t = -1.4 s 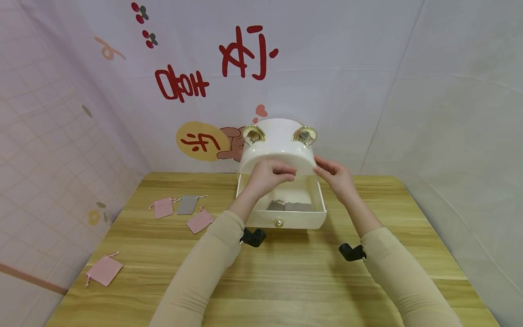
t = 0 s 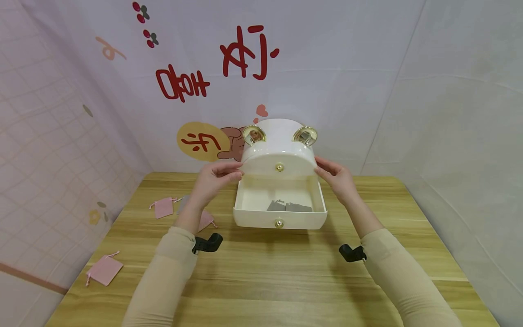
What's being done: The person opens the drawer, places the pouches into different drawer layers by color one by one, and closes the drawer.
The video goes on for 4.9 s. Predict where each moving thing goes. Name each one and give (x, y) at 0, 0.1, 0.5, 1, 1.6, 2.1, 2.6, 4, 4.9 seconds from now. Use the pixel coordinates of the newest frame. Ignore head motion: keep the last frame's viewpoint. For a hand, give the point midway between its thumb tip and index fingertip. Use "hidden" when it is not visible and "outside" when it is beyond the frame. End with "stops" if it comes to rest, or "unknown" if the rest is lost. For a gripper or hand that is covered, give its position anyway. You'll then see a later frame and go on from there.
gray drawstring pouch: (182, 203) (182, 203) (182, 203) (182, 203) (182, 203) (182, 203) (182, 203) (190, 215) (191, 211)
left hand: (241, 170) (235, 169) (212, 171) (202, 177) (198, 186) (196, 190) (193, 194) (191, 207) (184, 202)

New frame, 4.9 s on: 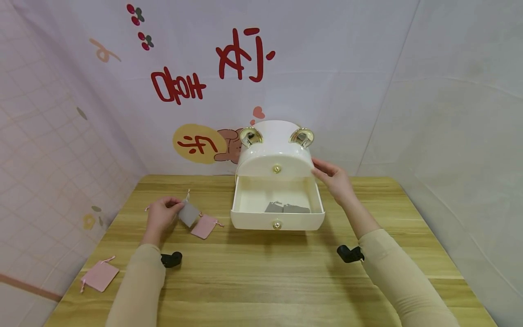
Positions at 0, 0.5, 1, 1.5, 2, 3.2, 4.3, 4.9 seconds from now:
gray drawstring pouch: (189, 214) (193, 202) (200, 195) (210, 194) (215, 191) (254, 187) (261, 202) (261, 202)
left hand: (181, 205) (182, 195) (186, 190) (196, 188) (201, 186) (240, 180) (251, 181) (249, 181)

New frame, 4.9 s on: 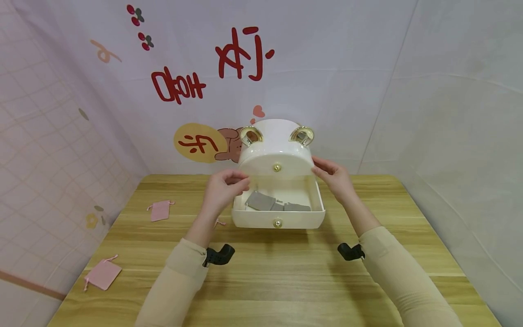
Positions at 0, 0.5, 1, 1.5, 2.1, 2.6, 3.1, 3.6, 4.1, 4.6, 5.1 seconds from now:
white rectangular drawer with gold knob: (279, 207) (279, 207) (279, 207) (279, 207) (279, 207) (279, 207) (278, 207) (277, 203) (277, 197) (276, 190) (275, 186)
left hand: (249, 179) (248, 187) (258, 208) (267, 226) (277, 237) (278, 232) (281, 229) (280, 222) (280, 212) (279, 201) (278, 194)

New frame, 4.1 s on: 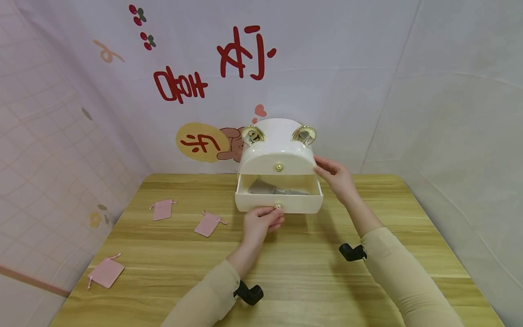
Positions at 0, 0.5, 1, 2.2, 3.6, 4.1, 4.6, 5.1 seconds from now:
white rectangular drawer with gold knob: (279, 196) (278, 190) (277, 186) stops
left hand: (281, 211) (280, 201) (280, 193) (280, 190) (275, 207) (277, 207) stops

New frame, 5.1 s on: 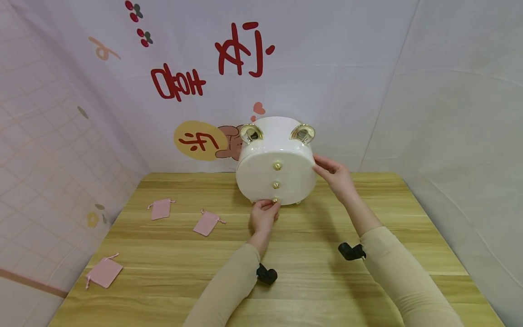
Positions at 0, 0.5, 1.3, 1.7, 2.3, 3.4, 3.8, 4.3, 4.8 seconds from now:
white curved drawer with gold knob: (276, 198) (277, 198) (276, 197) (276, 199) (275, 205) (276, 218) (275, 221) stops
left hand: (277, 203) (277, 202) (276, 201) (276, 204) (275, 216) (274, 240) (273, 245) stops

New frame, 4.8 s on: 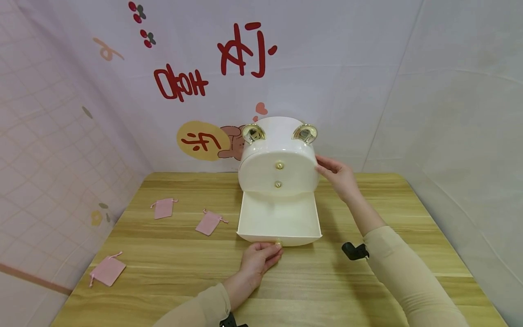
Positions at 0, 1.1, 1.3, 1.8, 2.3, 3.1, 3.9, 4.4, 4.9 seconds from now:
left hand: (278, 249) (263, 254) (252, 254) (226, 238) (206, 215) (206, 202) (212, 209) (212, 215) (212, 218)

